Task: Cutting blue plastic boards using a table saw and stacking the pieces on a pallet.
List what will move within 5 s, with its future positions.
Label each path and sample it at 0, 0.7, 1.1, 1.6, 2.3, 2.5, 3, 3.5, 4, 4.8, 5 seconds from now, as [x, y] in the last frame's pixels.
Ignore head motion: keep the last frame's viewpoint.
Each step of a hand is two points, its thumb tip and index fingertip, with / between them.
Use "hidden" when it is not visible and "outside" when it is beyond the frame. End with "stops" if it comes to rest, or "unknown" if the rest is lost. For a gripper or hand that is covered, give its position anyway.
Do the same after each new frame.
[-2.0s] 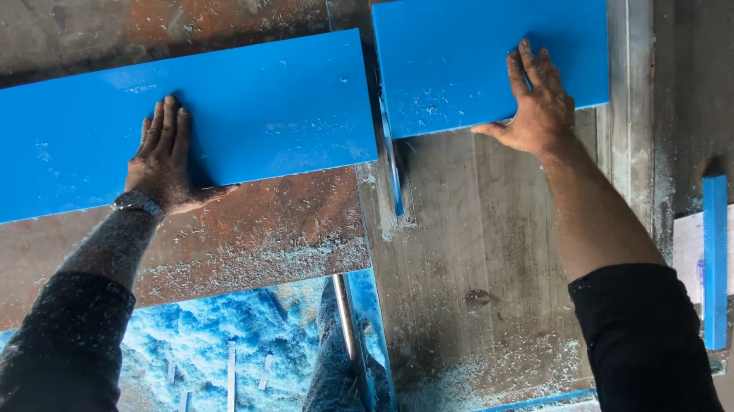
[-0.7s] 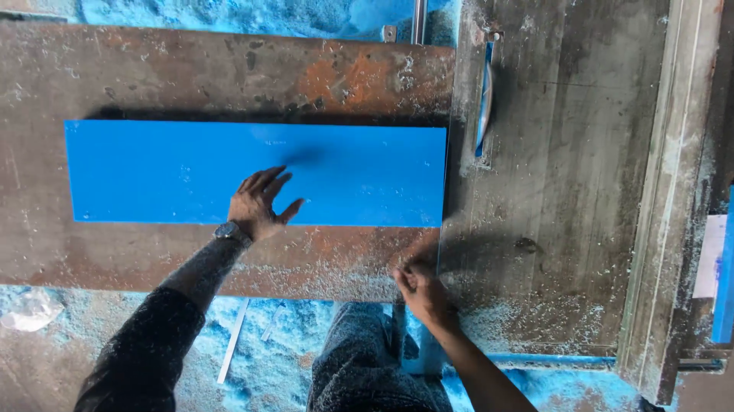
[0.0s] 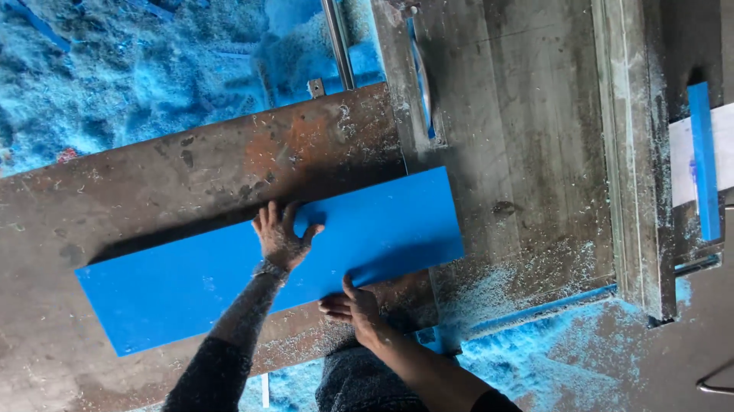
large blue plastic board: [275, 261] [424, 208] [416, 210] [426, 198] [431, 191] [436, 188] [441, 189] [432, 194] [434, 191] [446, 191] [446, 191]
left hand: [325, 224]/[297, 202] [366, 238]/[331, 229] [310, 270]/[251, 278] [313, 245]/[257, 249] [311, 237]/[259, 241] [322, 240]/[263, 235] [351, 267]/[323, 223] [349, 274]/[318, 219] [347, 271]/[318, 218] [353, 268]/[324, 219] [351, 268]/[325, 218]
right hand: [349, 275]/[328, 301] [526, 224]/[523, 230] [557, 198]/[536, 209] [566, 193]/[558, 207] [570, 189]/[560, 206] [563, 194]/[577, 203] [517, 223]/[533, 173] [515, 220]/[543, 170] stops

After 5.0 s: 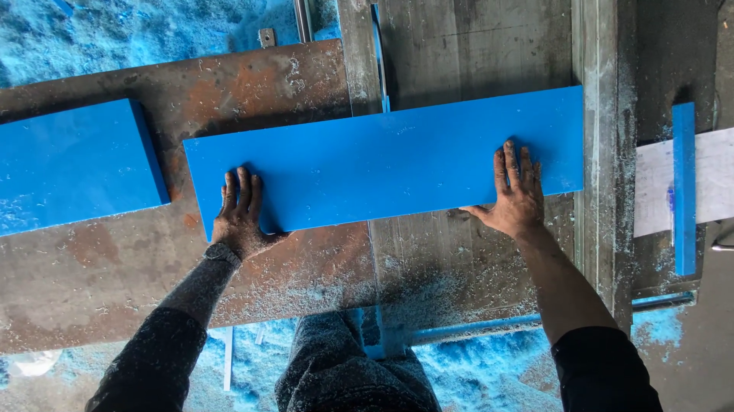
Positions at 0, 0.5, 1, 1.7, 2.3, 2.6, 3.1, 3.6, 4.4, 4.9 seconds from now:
large blue plastic board: [387, 164] [387, 163] [386, 161] [373, 159] [384, 158] [386, 158] [374, 156] [286, 152] [256, 237] [268, 267]
short blue plastic board: hidden hidden hidden hidden hidden hidden hidden [484, 180] [141, 195] [141, 195]
left hand: [283, 234]/[255, 176] [284, 234]/[255, 175] [284, 233]/[255, 175] [285, 228]/[250, 173] [282, 231]/[253, 170] [283, 229]/[253, 168] [281, 225]/[253, 167] [283, 213]/[249, 157] [250, 292]/[218, 253] [220, 302]/[185, 294]
right hand: [464, 205]/[494, 154] [466, 204]/[494, 153] [464, 202]/[495, 152] [457, 198]/[495, 149] [463, 199]/[496, 148] [463, 197]/[497, 147] [463, 197]/[495, 146] [462, 183]/[497, 127] [517, 208]/[531, 193] [355, 305]/[372, 273]

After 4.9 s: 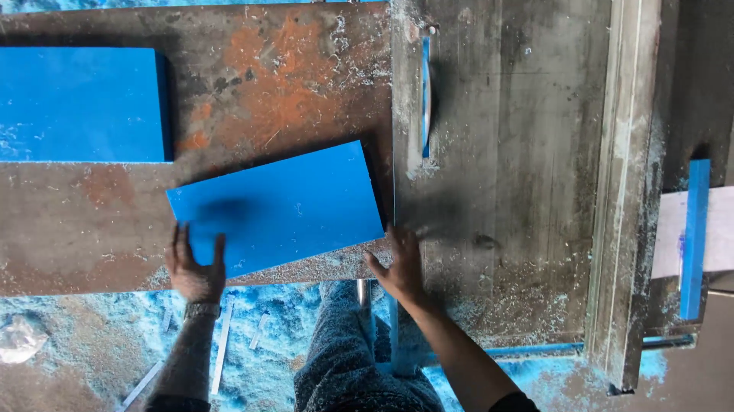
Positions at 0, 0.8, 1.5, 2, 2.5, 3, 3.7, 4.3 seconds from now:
large blue plastic board: [279, 212] [438, 157] [524, 122] [529, 112] [530, 109] [529, 110] [526, 95] [524, 82]
left hand: [226, 239]/[191, 227] [372, 183]/[342, 168] [455, 156]/[417, 137] [458, 157]/[419, 134] [454, 164]/[419, 132] [431, 166]/[411, 140] [354, 174]/[337, 140] [353, 177]/[336, 143]
right hand: [366, 254]/[387, 224] [514, 196]/[518, 219] [569, 172]/[605, 178] [549, 172]/[587, 162] [491, 184]/[523, 133] [490, 180]/[517, 108] [488, 166]/[513, 97] [487, 153]/[511, 86]

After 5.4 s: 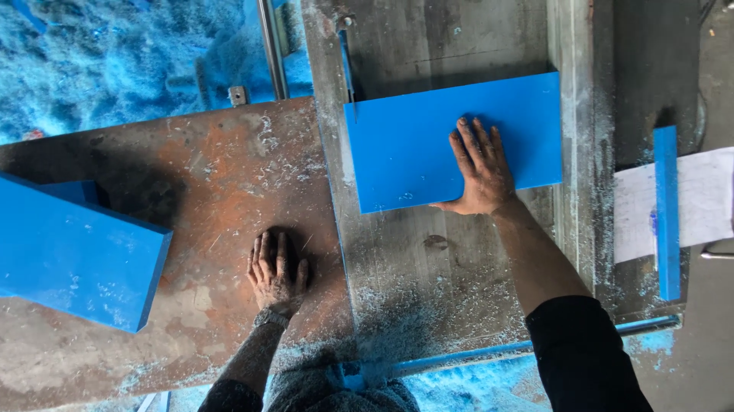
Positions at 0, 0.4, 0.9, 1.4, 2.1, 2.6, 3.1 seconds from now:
large blue plastic board: [455, 142] [453, 126] [450, 99] [448, 77] outside outside outside
thin blue plastic offcut strip: hidden hidden hidden [344, 98] [341, 64] stops
right hand: [432, 201]/[449, 134] [424, 188]/[448, 119] [423, 165]/[444, 93] [424, 146]/[442, 73] [418, 81]/outside [459, 58]/[472, 35] unknown

